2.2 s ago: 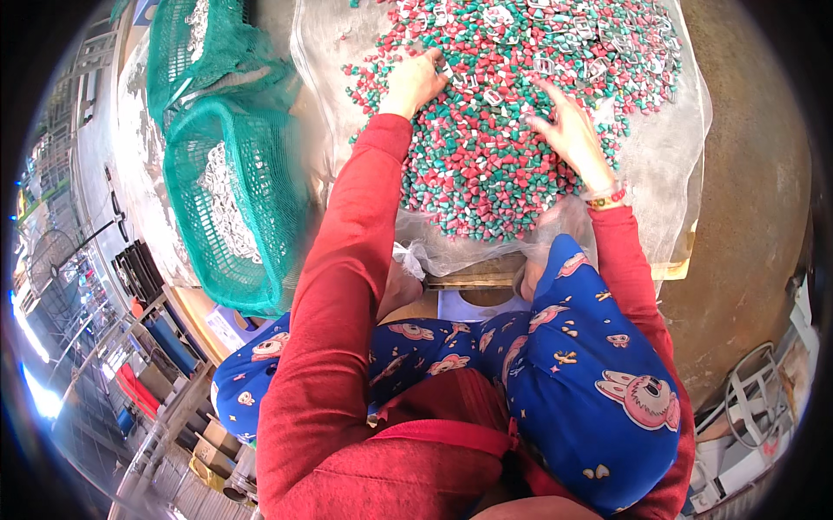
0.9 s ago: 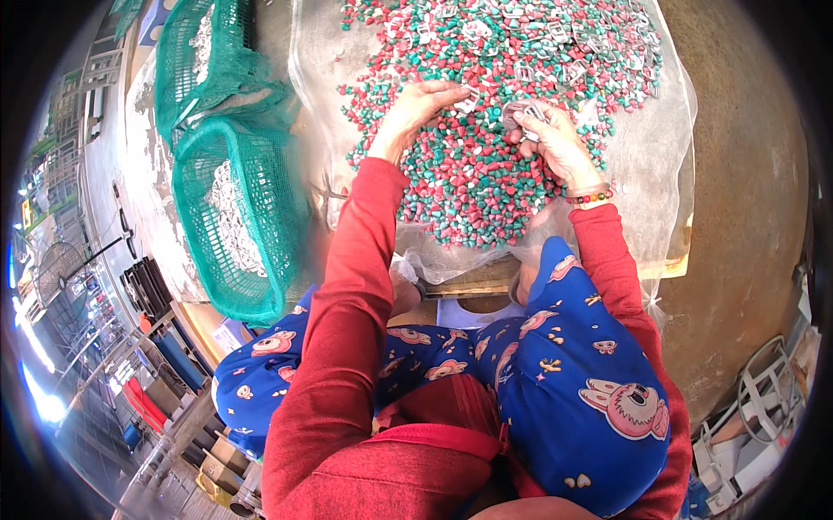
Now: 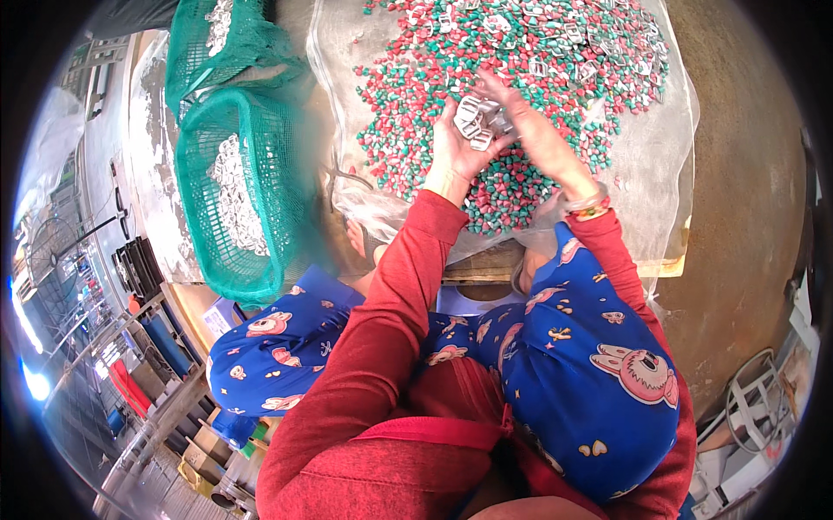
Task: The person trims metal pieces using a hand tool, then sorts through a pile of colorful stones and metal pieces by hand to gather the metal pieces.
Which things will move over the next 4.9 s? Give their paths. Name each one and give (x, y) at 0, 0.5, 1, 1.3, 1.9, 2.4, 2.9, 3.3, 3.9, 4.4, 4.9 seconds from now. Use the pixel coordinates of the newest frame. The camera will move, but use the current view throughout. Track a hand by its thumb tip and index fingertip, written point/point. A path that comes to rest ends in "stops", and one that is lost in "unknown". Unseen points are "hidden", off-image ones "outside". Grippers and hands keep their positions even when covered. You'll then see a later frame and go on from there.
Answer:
bunch of silver metal buckles: (479, 121) (183, 215) hidden hidden hidden hidden hidden hidden hidden hidden hidden
left hand: (446, 96)/(479, 84) (183, 211)/(177, 191) (399, 77)/(385, 69) (440, 89)/(435, 86) (462, 34)/(449, 38) outside (414, 8)/outside (411, 19)/(409, 1) (456, 104)/(476, 86) (499, 137)/(479, 131) (440, 79)/(449, 87)
right hand: (515, 93)/(487, 71) (529, 118)/(528, 108) (562, 70)/(559, 57) (537, 79)/(544, 57) (575, 30)/(572, 36) outside (615, 6)/outside (531, 15)/outside (538, 112)/(519, 74) (531, 87)/(528, 74) (508, 109)/(513, 96)

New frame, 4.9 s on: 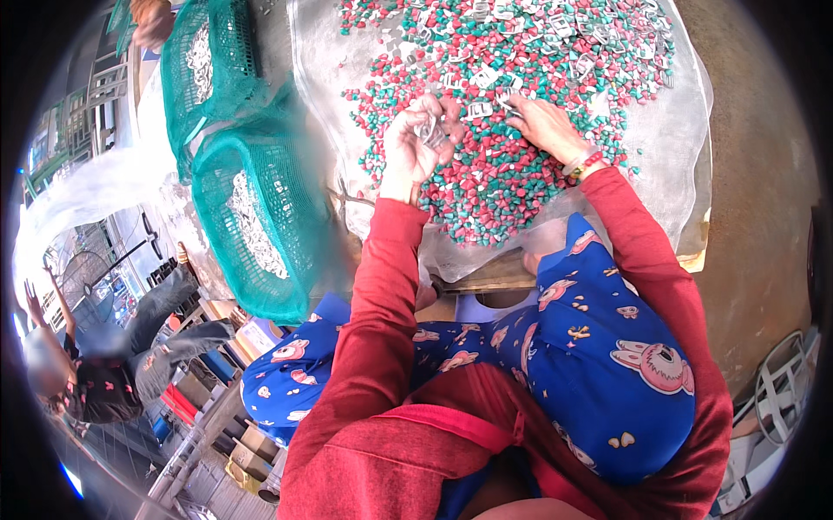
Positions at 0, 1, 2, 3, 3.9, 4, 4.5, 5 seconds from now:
bunch of silver metal buckles: (431, 130) (442, 106) (410, 114) (488, 111) (419, 84) (425, 87) (441, 110) (438, 134)
bunch of silver metal buckles: hidden (542, 107) hidden (596, 91) (597, 95) (595, 94) (559, 86) (528, 80)
left hand: (422, 111)/(434, 117) (441, 82)/(442, 85) (408, 88)/(417, 94) (504, 99)/(512, 88) (413, 56)/(414, 63) (424, 63)/(422, 68) (440, 91)/(444, 94) (439, 122)/(435, 108)
right hand: (508, 117)/(512, 102) (531, 92)/(533, 95) (511, 93)/(519, 81) (595, 79)/(579, 66) (596, 73)/(593, 77) (584, 70)/(580, 72) (510, 113)/(512, 108) (523, 77)/(518, 72)

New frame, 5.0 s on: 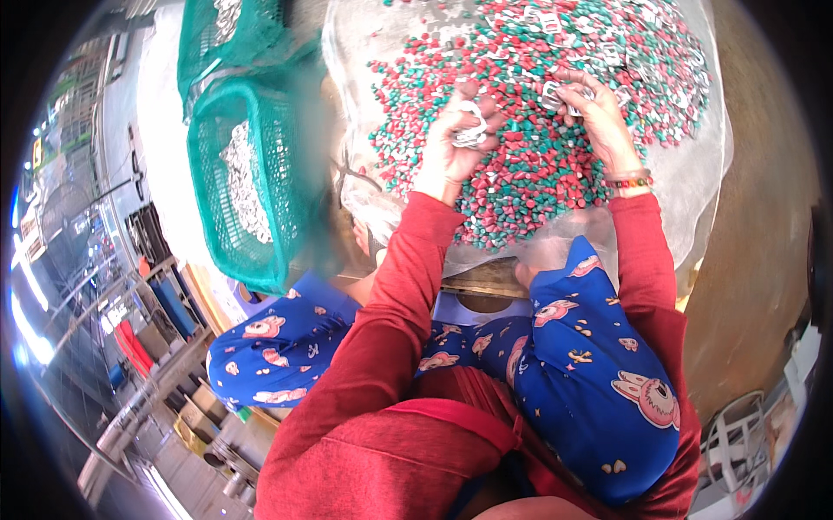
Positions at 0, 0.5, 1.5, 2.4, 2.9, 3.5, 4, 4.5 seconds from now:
bunch of silver metal buckles: hidden hidden hidden (494, 101) (506, 107) (490, 108) (483, 104) (476, 99)
bunch of silver metal buckles: hidden hidden hidden (579, 120) (563, 122) (562, 121) (577, 91) (601, 110)
left hand: (474, 115)/(472, 101) (421, 113)/(440, 110) (538, 54)/(537, 1) (517, 106)/(507, 104) (511, 120)/(511, 104) (500, 110)/(489, 73) (507, 91)/(489, 71) (496, 77)/(501, 74)
right hand: (565, 95)/(560, 88) (538, 111)/(527, 97) (588, 130)/(598, 90) (576, 115)/(567, 95) (555, 121)/(558, 90) (563, 120)/(560, 99) (573, 88)/(565, 68) (611, 93)/(592, 70)

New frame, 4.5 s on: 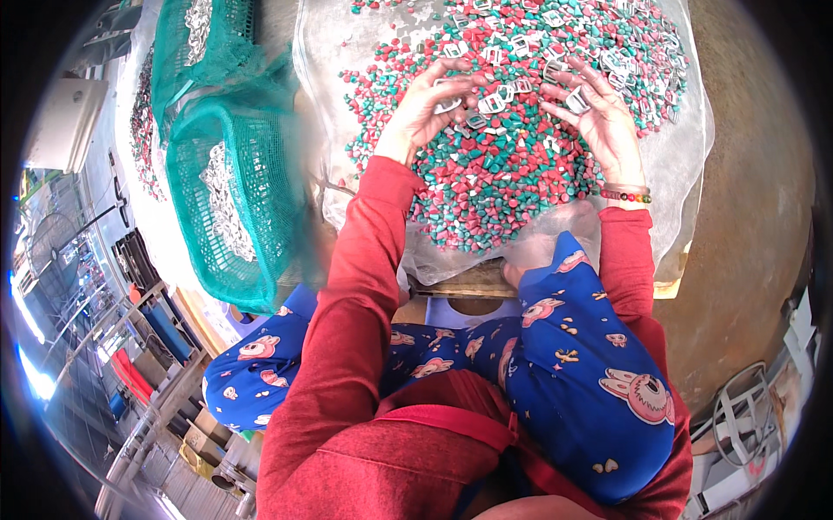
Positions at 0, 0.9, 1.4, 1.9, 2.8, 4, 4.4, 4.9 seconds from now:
bunch of silver metal buckles: (448, 103) hidden hidden hidden hidden (497, 81) (478, 83) (453, 86)
bunch of silver metal buckles: (577, 100) (565, 115) (592, 108) (595, 104) (612, 112) (564, 87) (560, 102) (599, 122)
left hand: (466, 78)/(471, 74) (475, 114)/(474, 99) (541, 104)/(548, 87) (519, 70)/(515, 73) (500, 54)/(479, 42) (499, 85)/(496, 67) (485, 85)/(464, 54) (468, 83)/(459, 68)
right hand: (585, 82)/(564, 60) (562, 118)/(561, 112) (599, 117)/(599, 90) (593, 89)/(588, 75) (634, 95)/(616, 89) (562, 95)/(565, 72) (545, 96)/(540, 94) (588, 94)/(574, 75)

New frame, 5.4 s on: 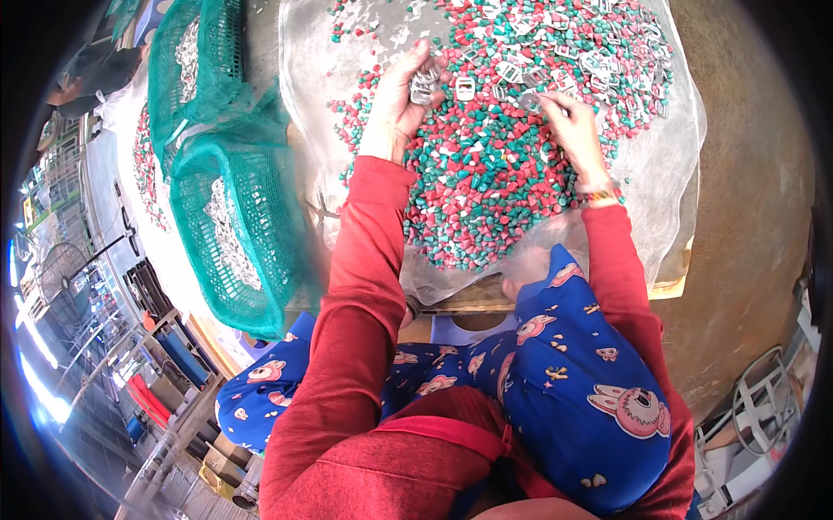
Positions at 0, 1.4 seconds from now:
bunch of silver metal buckles: (424, 84) (476, 124)
left hand: (411, 44)/(432, 61) (441, 81)/(467, 94)
right hand: (544, 104)/(540, 99) (550, 125)/(551, 116)

